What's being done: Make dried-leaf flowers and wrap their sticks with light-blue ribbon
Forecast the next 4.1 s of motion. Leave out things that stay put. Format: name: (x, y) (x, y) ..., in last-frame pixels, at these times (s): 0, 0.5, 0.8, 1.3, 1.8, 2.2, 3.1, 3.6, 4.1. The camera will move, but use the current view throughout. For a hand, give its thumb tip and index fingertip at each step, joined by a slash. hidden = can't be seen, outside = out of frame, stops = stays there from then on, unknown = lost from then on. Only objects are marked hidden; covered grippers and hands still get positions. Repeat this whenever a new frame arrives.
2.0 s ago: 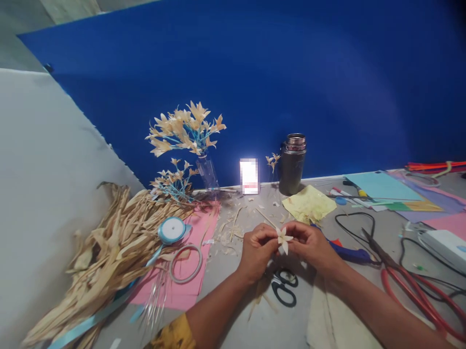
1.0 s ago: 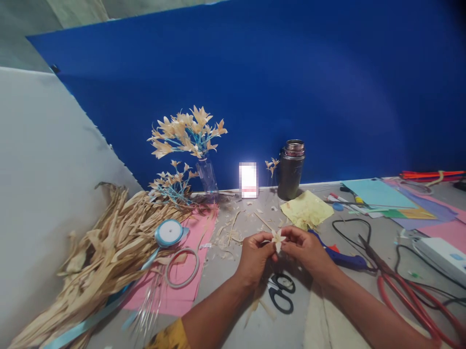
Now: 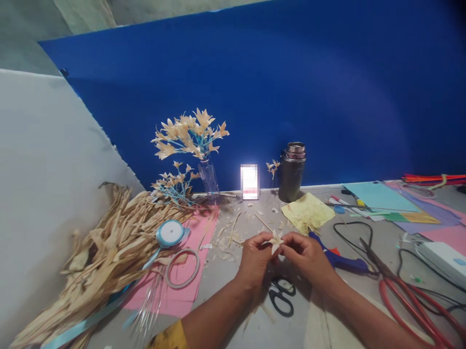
small dried-leaf flower: (276, 241) (254, 241) (252, 244) (247, 239) (249, 245) (252, 251) (258, 251) (262, 260) (269, 273)
left hand: (285, 246)/(277, 245) (254, 244)/(253, 249) (250, 247)/(251, 251) (250, 247)/(246, 252) (245, 248)/(248, 252) (249, 252)/(254, 257) (253, 252)/(255, 260) (253, 258)/(258, 266) (262, 274)/(268, 276)
right hand: (279, 246)/(280, 251) (295, 224)/(289, 230) (292, 231)/(287, 234) (292, 227)/(300, 235) (302, 221)/(299, 230) (296, 234)/(287, 235) (290, 230)/(285, 232) (298, 243)/(294, 250) (296, 247)/(293, 254)

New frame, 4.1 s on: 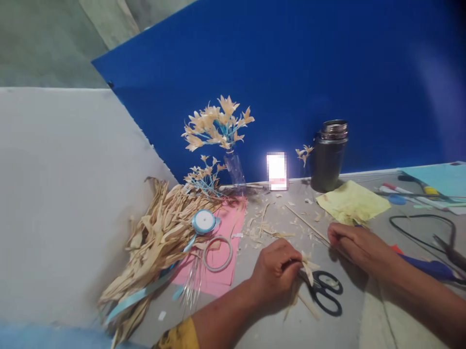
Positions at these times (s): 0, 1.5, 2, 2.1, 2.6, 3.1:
small dried-leaf flower: (308, 266) (303, 257) (248, 210) (251, 213) (292, 243) (259, 232)
small black-handled scissors: (320, 288) (320, 288) (320, 288) (320, 288) (317, 282) (316, 276)
left hand: (299, 265)/(307, 268) (297, 258)/(305, 263) (256, 216)/(251, 218) (258, 220)/(252, 222) (288, 247)/(289, 253) (267, 219)/(265, 224)
right hand: (338, 240)/(336, 248) (334, 221)/(342, 235) (334, 225)/(340, 234) (330, 230)/(333, 237) (331, 298)/(327, 286) (335, 292)/(314, 275)

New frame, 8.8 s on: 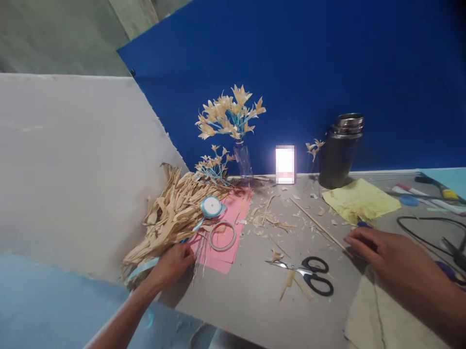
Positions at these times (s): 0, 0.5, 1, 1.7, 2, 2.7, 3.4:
thin silver wire stem: hidden (118, 325) (219, 234) (297, 226) (298, 225) (300, 221) (302, 224)
left hand: (196, 255)/(188, 261) outside (203, 305)/(198, 308) (300, 235)/(296, 246) (291, 234)/(293, 250) (291, 236)/(293, 243) (294, 238)/(291, 250)

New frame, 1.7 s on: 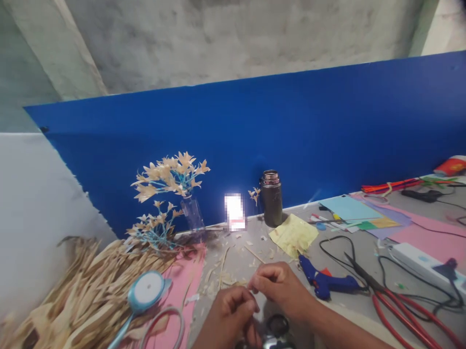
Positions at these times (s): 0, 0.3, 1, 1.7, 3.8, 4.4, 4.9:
large red-handled shears: (386, 298) (386, 298) (386, 298) (386, 298) (263, 298) (260, 318) (341, 297)
thin silver wire stem: (253, 289) (254, 287) (255, 280) (257, 284) (240, 273) (228, 324) (229, 320)
left hand: (257, 301)/(257, 315) (249, 302)/(254, 324) (249, 304)/(254, 313) (252, 306)/(254, 323) (234, 293)/(241, 296) (220, 331)/(227, 339) (216, 317)/(222, 321)
right hand: (249, 278)/(252, 294) (256, 267)/(260, 284) (259, 257)/(256, 275) (260, 266)/(262, 278) (259, 283)/(278, 303) (262, 328)/(281, 321) (320, 295)/(329, 299)

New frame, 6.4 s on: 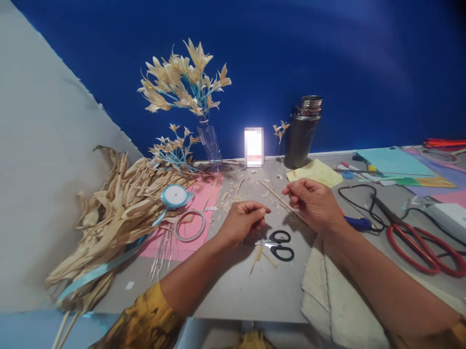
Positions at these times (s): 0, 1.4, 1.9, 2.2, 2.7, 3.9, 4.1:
small dried-leaf flower: hidden (246, 227) (245, 188) (247, 193) (250, 196) (257, 200) (258, 201)
thin silver wire stem: (277, 204) (267, 203) (263, 208) (257, 219) (258, 216) (259, 212) (259, 212)
left hand: (268, 209)/(270, 212) (241, 229)/(239, 230) (250, 190)/(248, 190) (250, 193)/(251, 194) (255, 196)/(257, 198) (259, 199)/(262, 201) (259, 199)/(263, 200)
right hand: (289, 183)/(290, 191) (271, 198)/(275, 207) (267, 206)/(268, 212) (260, 214)/(263, 223) (259, 214)/(263, 224) (259, 210)/(263, 222) (259, 210)/(262, 221)

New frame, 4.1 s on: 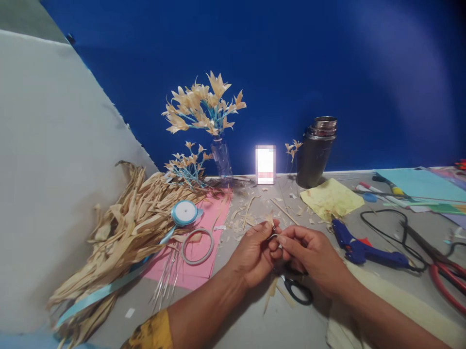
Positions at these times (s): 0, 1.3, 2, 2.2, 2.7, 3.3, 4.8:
small dried-leaf flower: (272, 224) (274, 229) (275, 228) (276, 225) (274, 227) (273, 227) (286, 242)
left hand: (274, 223)/(278, 224) (281, 228)/(276, 234) (283, 230)/(275, 235) (283, 234)/(280, 229) (280, 227)/(280, 231) (284, 229)/(285, 239) (291, 246)/(290, 266)
right hand: (275, 236)/(278, 249) (279, 240)/(280, 251) (277, 240)/(283, 253) (279, 235)/(284, 250) (278, 239)/(280, 252) (279, 238)/(286, 255) (281, 252)/(291, 265)

